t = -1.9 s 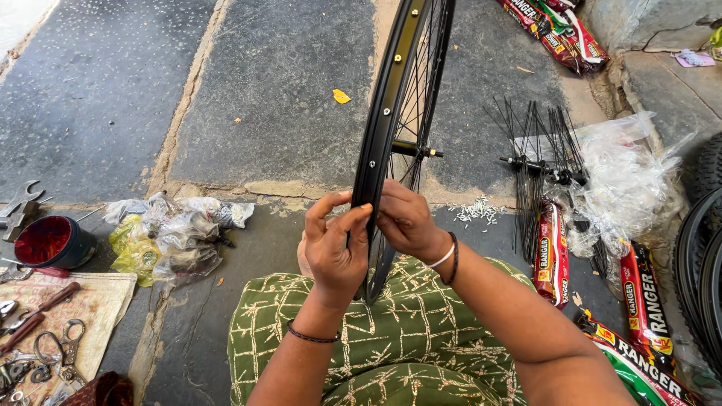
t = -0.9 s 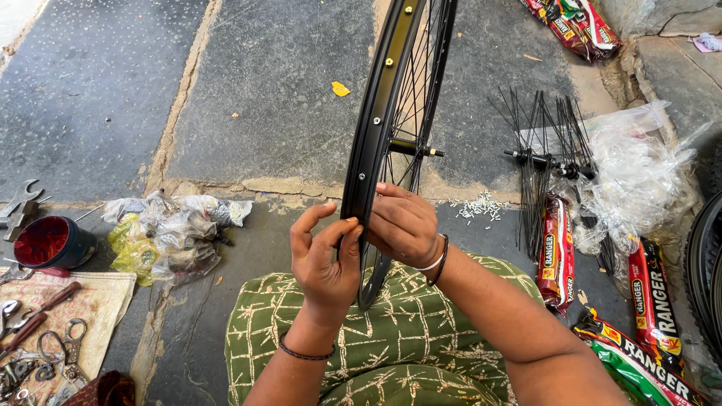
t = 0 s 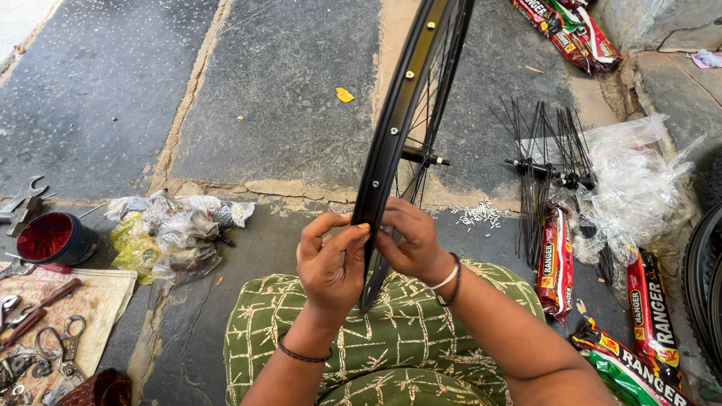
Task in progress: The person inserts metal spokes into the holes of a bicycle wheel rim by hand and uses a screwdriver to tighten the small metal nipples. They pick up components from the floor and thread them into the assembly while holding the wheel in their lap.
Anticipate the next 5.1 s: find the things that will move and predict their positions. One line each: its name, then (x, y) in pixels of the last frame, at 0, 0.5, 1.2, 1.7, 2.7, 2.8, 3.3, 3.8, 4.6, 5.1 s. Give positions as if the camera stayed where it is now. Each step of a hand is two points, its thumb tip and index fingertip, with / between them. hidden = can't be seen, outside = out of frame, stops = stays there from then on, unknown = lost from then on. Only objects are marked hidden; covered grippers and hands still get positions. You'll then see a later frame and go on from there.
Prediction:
black spoked bicycle wheel: (408, 142) (405, 147) (398, 150) (402, 157) (394, 157) (391, 155) (395, 158) (401, 166) (401, 168) (394, 172)
green-handled screwdriver: hidden hidden hidden hidden (413, 241) (412, 240) (499, 209) (437, 253) (409, 257) (388, 257)
left hand: (364, 232)/(362, 226) (361, 237)/(355, 230) (369, 231)/(360, 220) (368, 231)/(367, 223) (358, 233)/(371, 227) (356, 234)/(370, 225) (372, 223)/(381, 197) (387, 223)/(393, 201) (385, 224)/(377, 187) (380, 229)/(377, 205)
right hand: (372, 229)/(367, 216) (358, 234)/(365, 223) (364, 222)/(372, 213) (368, 227)/(361, 216) (423, 226)/(420, 225) (427, 235)/(422, 230) (507, 218)/(511, 197) (440, 271)/(470, 239) (396, 270)/(424, 247) (381, 279)/(405, 252)

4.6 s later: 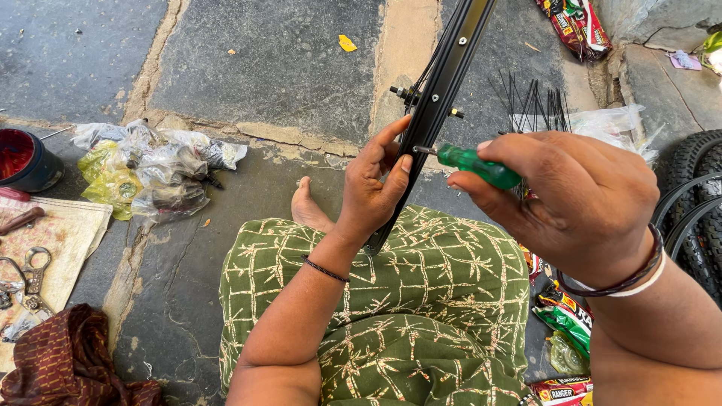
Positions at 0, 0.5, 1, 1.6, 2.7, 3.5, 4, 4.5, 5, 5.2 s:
black spoked bicycle wheel: (433, 101) (431, 101) (431, 81) (421, 83) (427, 73) (436, 59) (432, 56) (420, 59) (423, 78) (419, 92)
green-handled screwdriver: (472, 164) (454, 165) hidden hidden (363, 190) (375, 177) (370, 158) (366, 150) (366, 143) (355, 148)
left hand: (408, 160)/(405, 120) (405, 161)/(409, 134) (403, 155)/(394, 139) (391, 157)/(385, 144) (385, 165)/(381, 159) (390, 166)/(388, 170) (377, 159)/(379, 160) (369, 159)/(366, 161) (383, 167)/(381, 172) (378, 166)/(370, 175)
right hand: (453, 178)/(492, 152) (436, 186)/(471, 157) (421, 183)/(349, 169) (389, 201)/(333, 190) (377, 199)/(331, 179) (359, 181)/(363, 162) (355, 177)/(357, 151) (368, 173)/(332, 152) (343, 177)/(327, 136) (347, 181)/(334, 138)

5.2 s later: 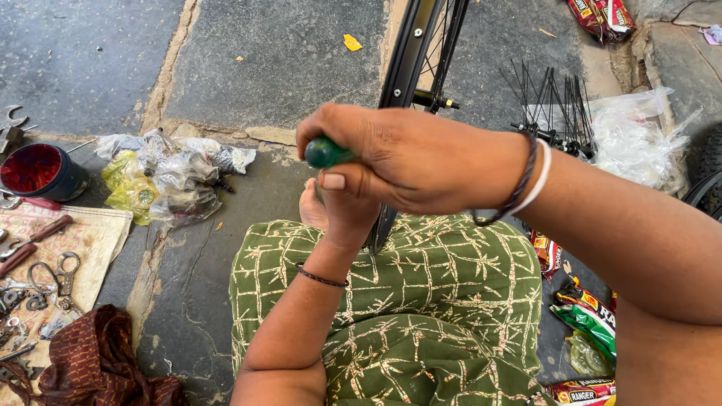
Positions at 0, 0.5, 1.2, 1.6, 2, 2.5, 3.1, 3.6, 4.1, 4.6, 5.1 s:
black spoked bicycle wheel: (415, 88) (400, 99) (414, 77) (419, 80) (425, 71) (417, 82) (437, 85) (413, 73) (419, 54) (427, 67) (449, 90)
green-handled screwdriver: (327, 152) (518, 95) (440, 105) (456, 182) (430, 197) (411, 187) stops
left hand: (378, 165)/(370, 174) (347, 131)/(335, 104) (329, 122)/(320, 115) (341, 118)/(339, 113) (351, 123)/(338, 83) (356, 103)/(347, 73) (413, 157)/(412, 132) (371, 119)/(374, 104) (401, 118)/(388, 113) (410, 129)/(412, 106) (446, 150)/(451, 131)
right hand: (330, 183)/(313, 142) (454, 94)/(455, 86) (416, 88)/(409, 74) (475, 153)/(470, 161) (433, 190)/(446, 174) (440, 152)/(452, 138) (416, 166)/(428, 126) (480, 144)/(482, 143) (442, 167)/(440, 167) (460, 133)/(463, 132) (521, 159)/(504, 146)

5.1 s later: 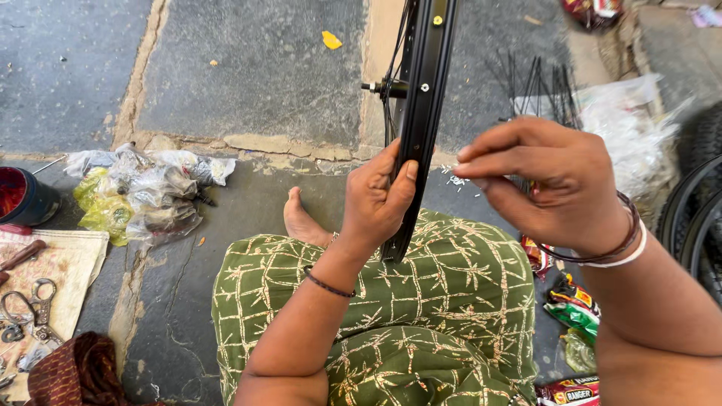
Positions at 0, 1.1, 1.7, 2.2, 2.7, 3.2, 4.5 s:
black spoked bicycle wheel: (415, 101) (414, 97) (411, 99) (406, 98) (399, 133) (396, 137) (385, 141)
small silver spoke nipple: (450, 170) hidden hidden hidden (376, 158) hidden (363, 167)
left hand: (415, 163)/(420, 142) (419, 173)/(408, 178) (410, 181)/(403, 169) (399, 180)/(391, 167) (367, 173)/(363, 129) (371, 164)/(362, 156) (356, 176)/(358, 158)
right hand: (486, 175)/(467, 165) (396, 179)/(388, 162) (385, 187)/(378, 161) (369, 184)/(359, 156) (363, 65)/(366, 18) (344, 68)/(391, 69) (333, 71)/(371, 72)

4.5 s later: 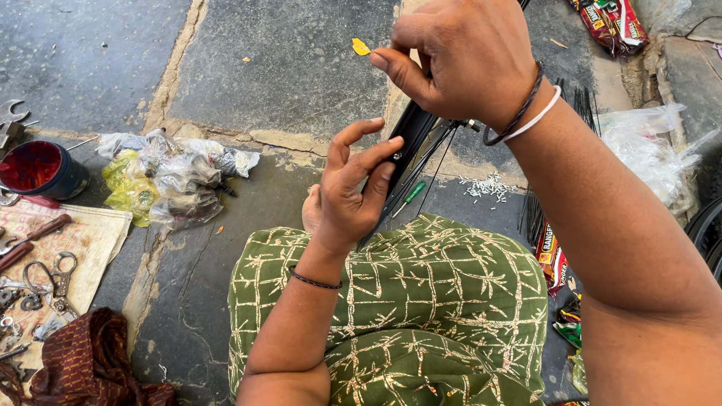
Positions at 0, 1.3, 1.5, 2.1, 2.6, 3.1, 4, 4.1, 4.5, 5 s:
black spoked bicycle wheel: (422, 131) (418, 135) (417, 134) (417, 133) (418, 133) (420, 132) (425, 131) (424, 130) (429, 131) (443, 93)
small silver spoke nipple: (397, 156) (396, 156) (396, 156) (396, 158) (395, 157) (394, 156) (402, 161) (403, 160) (404, 157) (374, 148)
left hand: (389, 165)/(394, 146) (387, 166)/(395, 155) (394, 164)/(386, 153) (394, 163)/(389, 155) (394, 162)/(390, 152) (390, 161)/(388, 149) (397, 167)/(396, 152) (396, 166)/(395, 153) (394, 162)/(394, 152) (390, 160)/(366, 131)
right hand: (380, 59)/(414, 63) (366, 62)/(401, 63) (371, 61)/(400, 61) (376, 59)/(406, 63) (374, 57)/(408, 65) (377, 55)/(409, 65) (380, 57)/(424, 70) (382, 53)/(425, 69) (392, 53)/(432, 68) (405, 69)/(404, 68)

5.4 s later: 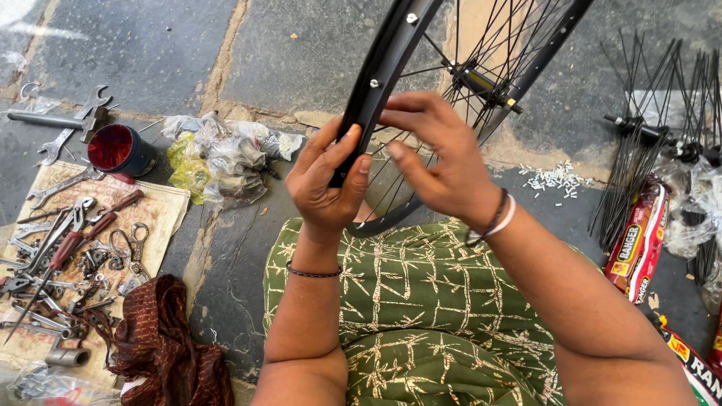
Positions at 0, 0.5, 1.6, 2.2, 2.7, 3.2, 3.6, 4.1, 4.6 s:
black spoked bicycle wheel: (451, 90) (438, 88) (449, 78) (467, 77) (434, 76) (443, 81) (436, 80) (416, 75) (417, 78)
small silver spoke nipple: (357, 149) (346, 143) (376, 132) (365, 158) hidden hidden hidden hidden hidden
left hand: (367, 153)/(353, 127) (360, 163)/(334, 134) (353, 155)/(339, 132) (366, 183)/(323, 138) (358, 120)/(319, 76) (376, 110)/(387, 74) (385, 128)/(384, 124) (380, 122)/(369, 125) (380, 117)/(369, 120)
right hand: (394, 146)/(382, 120) (358, 145)/(359, 131) (384, 126)/(393, 117) (384, 114)/(393, 102) (420, 168)/(437, 141) (426, 162)/(419, 118) (430, 144)/(410, 98) (443, 109)/(451, 114) (444, 133)/(452, 128)

